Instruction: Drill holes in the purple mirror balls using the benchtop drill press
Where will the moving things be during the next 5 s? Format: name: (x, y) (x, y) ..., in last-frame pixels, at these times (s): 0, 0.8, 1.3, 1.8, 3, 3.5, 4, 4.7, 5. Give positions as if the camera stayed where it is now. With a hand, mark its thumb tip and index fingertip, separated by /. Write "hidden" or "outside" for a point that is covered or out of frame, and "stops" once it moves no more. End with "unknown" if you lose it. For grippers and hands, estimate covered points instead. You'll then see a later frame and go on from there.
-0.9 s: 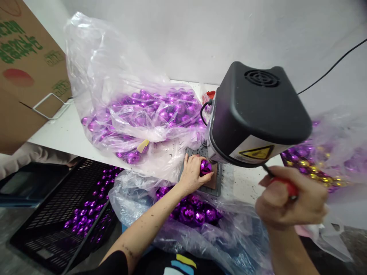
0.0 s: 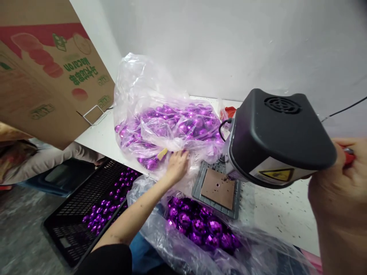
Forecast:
red drill press lever handle: (348, 157) (348, 157) (348, 157) (348, 158) (349, 156) (352, 167) (316, 221) (296, 229) (294, 229)
purple mirror ball: hidden (190, 170) (206, 182) (211, 178) (222, 184) stops
left hand: (188, 162)/(191, 155) (187, 161)/(195, 162) (211, 187)/(209, 173) (217, 183)/(214, 169) (226, 190)/(222, 176) (227, 190)/(224, 175) stops
right hand: (318, 139)/(310, 144) (317, 140)/(308, 145) (324, 140)/(310, 148) (324, 141)/(311, 148) (328, 141)/(309, 147) (323, 155)/(312, 153) (285, 204)/(289, 206) (270, 213)/(271, 211) (267, 213)/(269, 211)

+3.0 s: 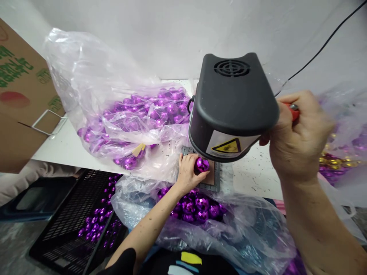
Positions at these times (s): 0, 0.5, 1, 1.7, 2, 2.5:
red drill press lever handle: (292, 114) (296, 124) (271, 181) (259, 190) (258, 190) (242, 185)
right hand: (274, 102)/(263, 112) (272, 118)/(265, 118) (246, 172)/(251, 173) (240, 182)/(240, 180) (237, 183)/(239, 180) (231, 180)/(229, 176)

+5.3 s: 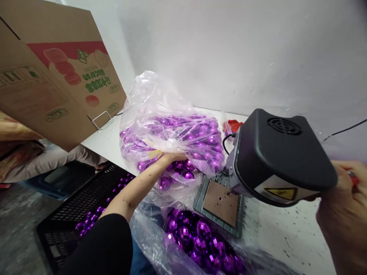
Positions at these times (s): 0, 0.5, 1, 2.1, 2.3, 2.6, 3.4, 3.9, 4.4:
red drill press lever handle: (351, 178) (353, 180) (352, 182) (354, 179) (354, 179) (354, 178) (355, 178) (358, 189) hidden
purple mirror ball: hidden hidden hidden (205, 203) (208, 208) (208, 199) (223, 196) stops
right hand: (320, 160)/(310, 167) (318, 160)/(309, 166) (322, 161)/(310, 169) (323, 161)/(315, 170) (322, 160)/(313, 169) (325, 160)/(313, 169) (330, 162)/(316, 169) (327, 174)/(315, 176) unknown

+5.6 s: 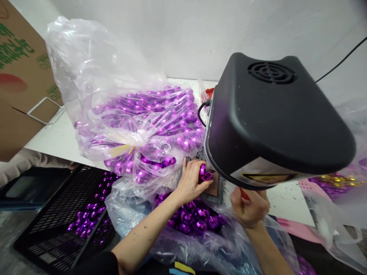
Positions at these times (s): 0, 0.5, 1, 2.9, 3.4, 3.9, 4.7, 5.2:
red drill press lever handle: (245, 196) hidden hidden hidden hidden hidden (351, 136) (353, 139)
purple mirror ball: (206, 173) (203, 184) hidden hidden hidden hidden hidden hidden
purple mirror ball: hidden hidden hidden (158, 166) (164, 165) (170, 167) (204, 171) (205, 171)
left hand: (211, 180)/(210, 166) (207, 196)/(206, 176) (172, 167)/(178, 163) (158, 175)/(168, 164) (164, 179)/(173, 160) (168, 169)/(172, 158) (209, 177)/(205, 163) (211, 179)/(208, 165)
right hand: (238, 192)/(235, 187) (321, 133)/(303, 142) (316, 124)/(299, 138) unknown

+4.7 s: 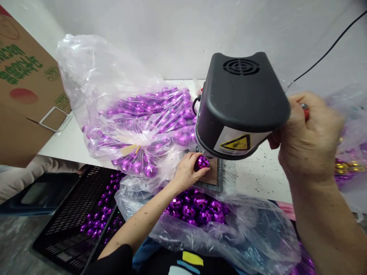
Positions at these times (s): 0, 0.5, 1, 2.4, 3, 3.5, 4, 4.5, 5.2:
red drill press lever handle: (304, 112) (306, 115) (279, 183) (259, 191) hidden hidden hidden (304, 113) (304, 111)
purple mirror ball: hidden hidden hidden hidden hidden hidden (171, 158) (184, 168) (197, 164)
left hand: (208, 168)/(203, 156) (210, 170)/(206, 157) (211, 172)/(207, 157) (212, 171)/(208, 159) (209, 174)/(204, 160) (169, 165)/(173, 159) (174, 162)/(173, 149) (184, 164)/(188, 158) (203, 168)/(198, 156)
right hand: (281, 97)/(270, 112) (278, 104)/(270, 115) (252, 175)/(254, 174) (238, 179)/(236, 174) unknown

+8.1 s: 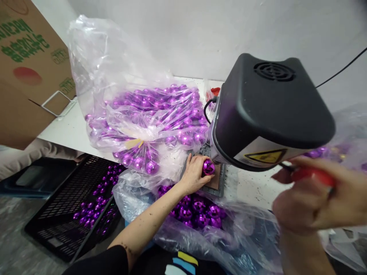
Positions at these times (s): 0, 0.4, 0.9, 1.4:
red drill press lever handle: (313, 178) (323, 159) (339, 132) hidden
left hand: (213, 174)/(212, 159) (214, 226)/(215, 195) (178, 141)/(176, 139) (177, 157)/(180, 155)
right hand: (291, 171)/(279, 158) (336, 118)/(299, 125) (324, 113)/(299, 125) unknown

